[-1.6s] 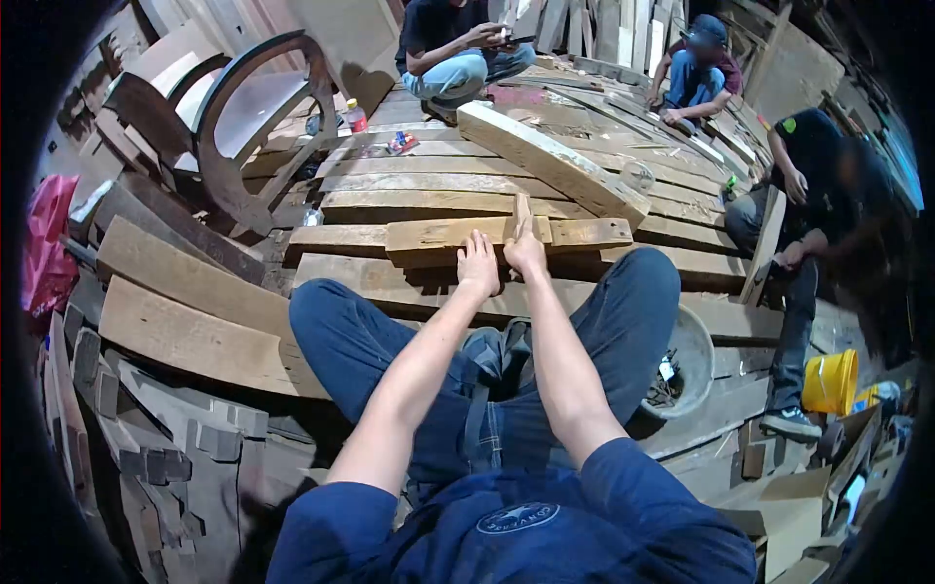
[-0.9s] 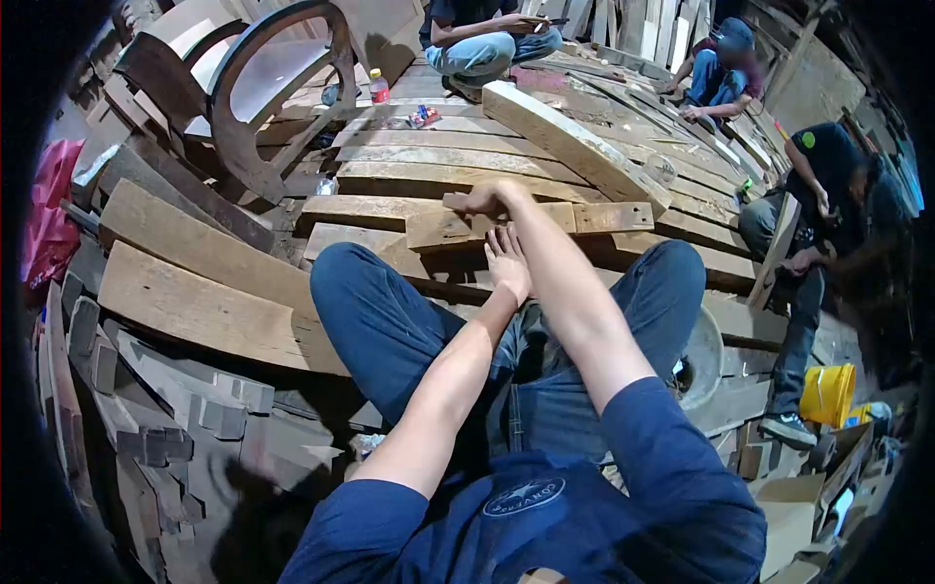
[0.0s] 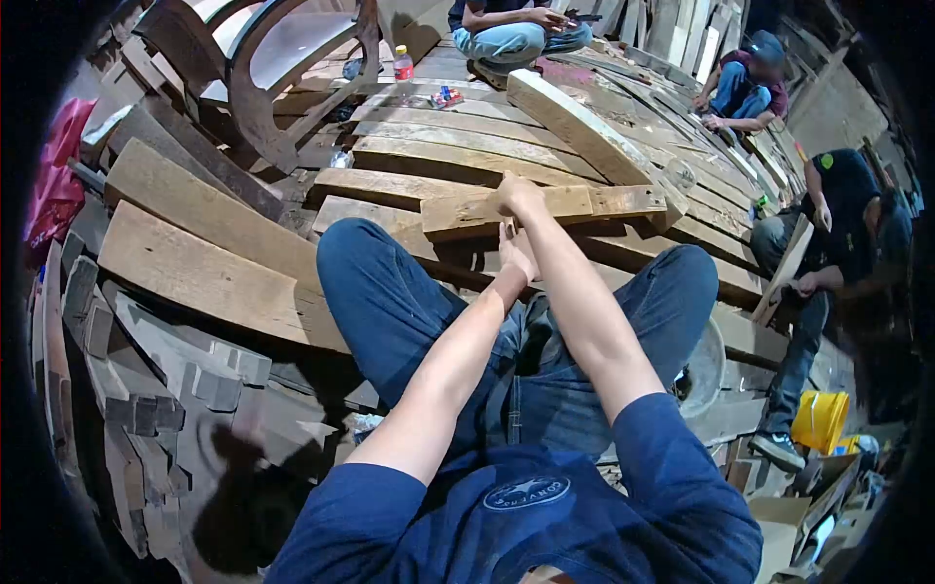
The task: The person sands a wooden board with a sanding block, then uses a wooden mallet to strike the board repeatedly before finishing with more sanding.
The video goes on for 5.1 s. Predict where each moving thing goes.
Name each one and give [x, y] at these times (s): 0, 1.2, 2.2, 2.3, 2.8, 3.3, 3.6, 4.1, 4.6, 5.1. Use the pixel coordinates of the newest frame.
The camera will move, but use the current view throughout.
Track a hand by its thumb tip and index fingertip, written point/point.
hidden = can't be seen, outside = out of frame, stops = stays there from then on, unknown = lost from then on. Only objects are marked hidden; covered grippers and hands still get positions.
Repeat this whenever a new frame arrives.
narrow wooden sanding block: [510, 182] [458, 201] [482, 165] [508, 169] [539, 192] stops
left hand: [554, 253]/[528, 218] [532, 238]/[525, 209] [538, 259]/[528, 221] [535, 268]/[526, 219] [507, 266]/[493, 246] [429, 272]/[425, 262] [416, 314]/[419, 305] [410, 308]/[416, 303] [412, 312]/[415, 305] [412, 318]/[415, 309]
right hand: [503, 206]/[506, 186] [477, 224]/[464, 194] [498, 197]/[491, 164] [526, 199]/[521, 164] [546, 212]/[549, 194] stops

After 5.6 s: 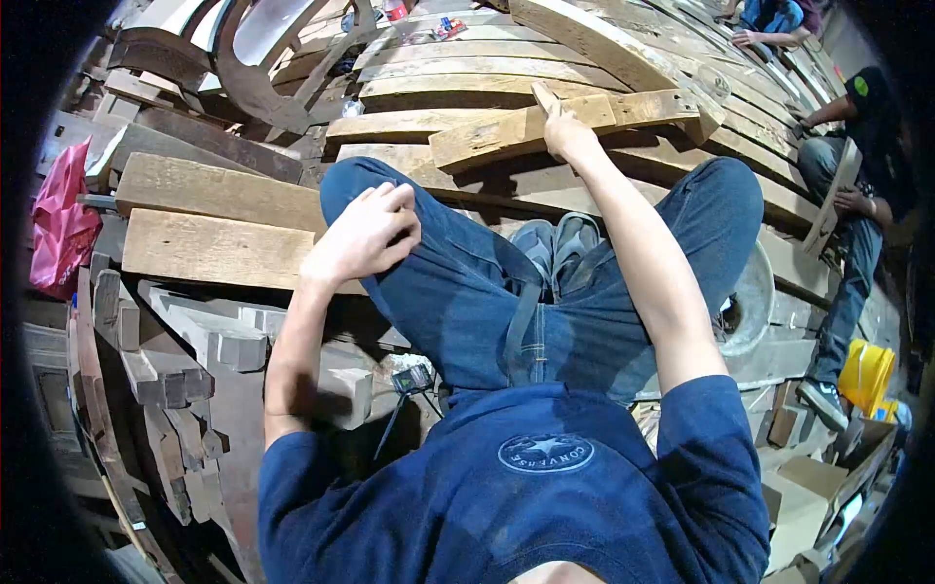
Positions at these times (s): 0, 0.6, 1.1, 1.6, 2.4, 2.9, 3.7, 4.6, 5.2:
notched wooden board with tapered end: [562, 120] [562, 120] [562, 120] [562, 120] [583, 134] [608, 177] [602, 158] [551, 92] [546, 97]
narrow wooden sanding block: [548, 102] [548, 103] [547, 103] [547, 102] [562, 116] [577, 69] [570, 60] [611, 61] [564, 58]
left hand: [414, 243]/[408, 235] [489, 276]/[510, 261] [506, 291]/[484, 255] [496, 263]/[477, 235] [498, 185]/[493, 125] [507, 224]/[504, 209] [495, 195]/[507, 133] [475, 118]/[483, 71] [496, 95]/[488, 69]
right hand: [553, 127]/[560, 105] [552, 123]/[559, 105] [550, 123]/[561, 102] [552, 123]/[559, 100] [562, 106]/[593, 131] [605, 89]/[587, 58] [605, 73]/[600, 58] [654, 86]/[636, 59] [604, 67]/[583, 63]

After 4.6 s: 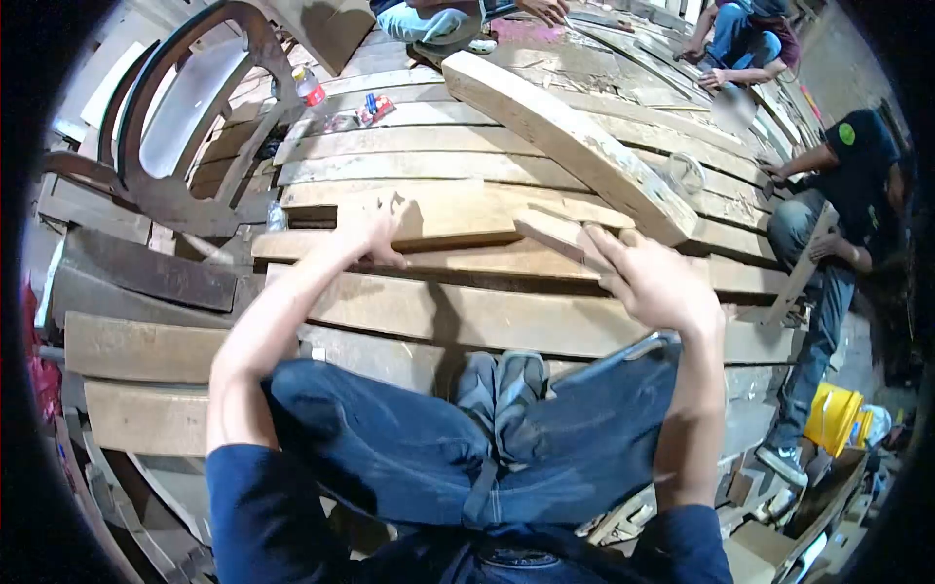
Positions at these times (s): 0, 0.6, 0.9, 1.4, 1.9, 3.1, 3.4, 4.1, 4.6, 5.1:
notched wooden board with tapered end: [489, 215] [484, 215] [470, 212] [470, 212] [470, 212] [470, 212] [470, 212] [470, 212] [459, 213] [459, 238]
narrow wooden sanding block: [562, 238] [502, 196] [630, 99] [870, 430] [892, 382] hidden hidden [669, 367] [533, 272] [553, 271]
left hand: [399, 265]/[406, 196] [423, 228]/[415, 181] [376, 259]/[357, 270] unknown
right hand: [616, 281]/[598, 232] [553, 216]/[528, 199] [669, 138]/[651, 111] [889, 404]/[867, 406] [881, 452]/[862, 467] unknown

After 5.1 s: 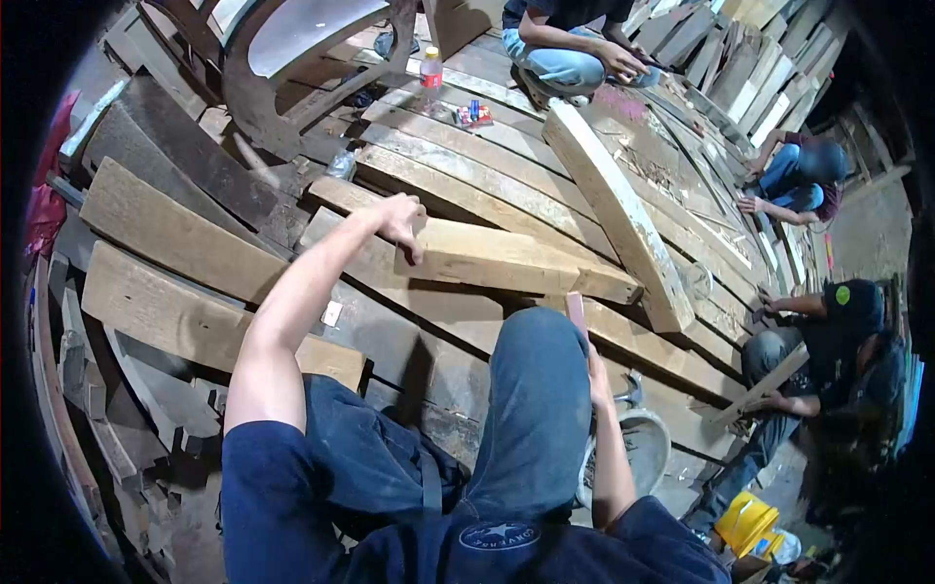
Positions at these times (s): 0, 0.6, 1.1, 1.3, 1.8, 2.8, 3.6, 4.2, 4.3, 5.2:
notched wooden board with tapered end: [514, 263] [507, 302] [512, 295] [518, 289] [529, 268] [477, 271] [479, 268] [478, 235] [478, 235] [486, 232]
narrow wooden sanding block: [577, 318] [557, 301] [551, 274] [544, 264] [535, 251] [560, 307] [583, 338] [564, 322] [565, 309] [537, 236]
left hand: [414, 262]/[416, 221] [392, 318]/[400, 293] [414, 342]/[419, 286] [431, 365]/[437, 314] [455, 390]/[455, 329] [417, 289]/[405, 238] [404, 332]/[402, 264] [392, 281]/[394, 217] [392, 281]/[396, 215] [452, 263]/[451, 205]
right hand: [575, 361]/[583, 338] [539, 340]/[573, 315] [542, 313]/[572, 287] [539, 306]/[567, 277] [531, 289]/[557, 262] [549, 347]/[571, 321] [563, 374]/[576, 359] [554, 360]/[565, 351] [551, 346]/[561, 342] [539, 262]/[554, 261]

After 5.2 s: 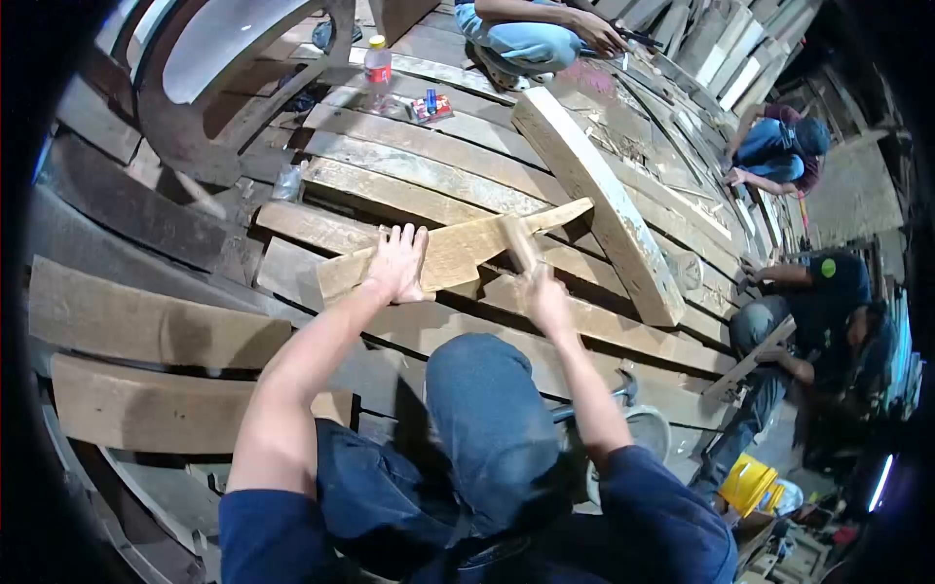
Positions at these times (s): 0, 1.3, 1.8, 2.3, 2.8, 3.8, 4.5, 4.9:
notched wooden board with tapered end: [460, 245] [465, 251] [451, 257] [448, 260] stops
narrow wooden sanding block: [520, 248] [519, 254] [535, 248] [451, 301] [510, 245] [477, 250] [415, 301] [414, 298]
left hand: [428, 293]/[419, 227] [432, 299]/[424, 227] [354, 323]/[347, 248] [357, 328]/[344, 257] [355, 328]/[343, 253] [356, 331]/[342, 258] stops
right hand: [525, 278]/[541, 274] [532, 283]/[546, 275] [525, 276]/[545, 251] [477, 339]/[467, 298] [508, 281]/[519, 241] [471, 281]/[479, 241] [446, 325]/[431, 292] [440, 331]/[428, 297]

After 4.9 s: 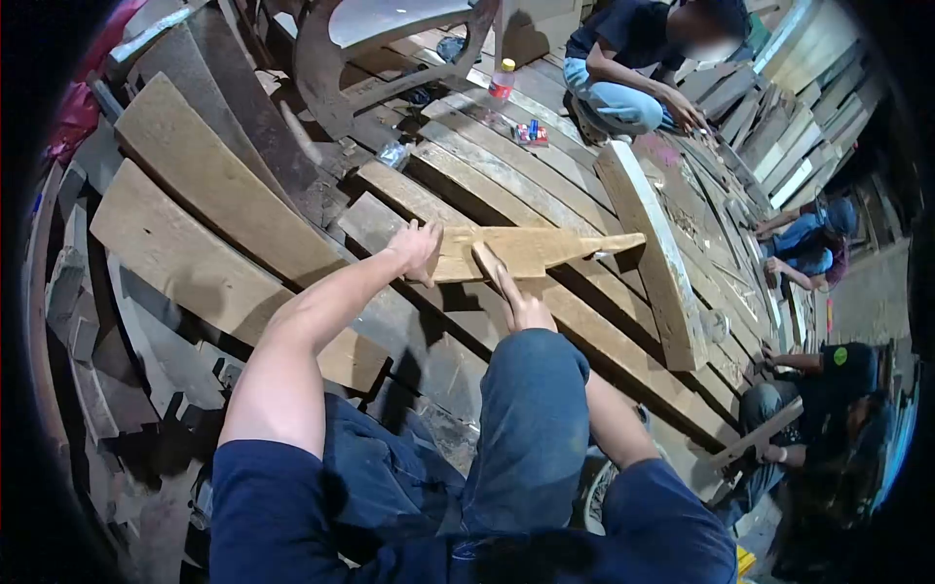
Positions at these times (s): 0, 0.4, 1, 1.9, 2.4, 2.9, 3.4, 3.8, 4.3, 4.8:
narrow wooden sanding block: [492, 267] [496, 252] [498, 260] [493, 286] [522, 275] [553, 262] [508, 282] [526, 273] [503, 284] [508, 296]
right hand: [504, 304]/[505, 269] [507, 288]/[510, 250] [508, 291]/[510, 255] [512, 326]/[507, 292] [524, 314]/[531, 285] [546, 295]/[555, 273] [525, 320]/[524, 283] [524, 316]/[528, 277] [509, 325]/[508, 285] [508, 341]/[517, 293]

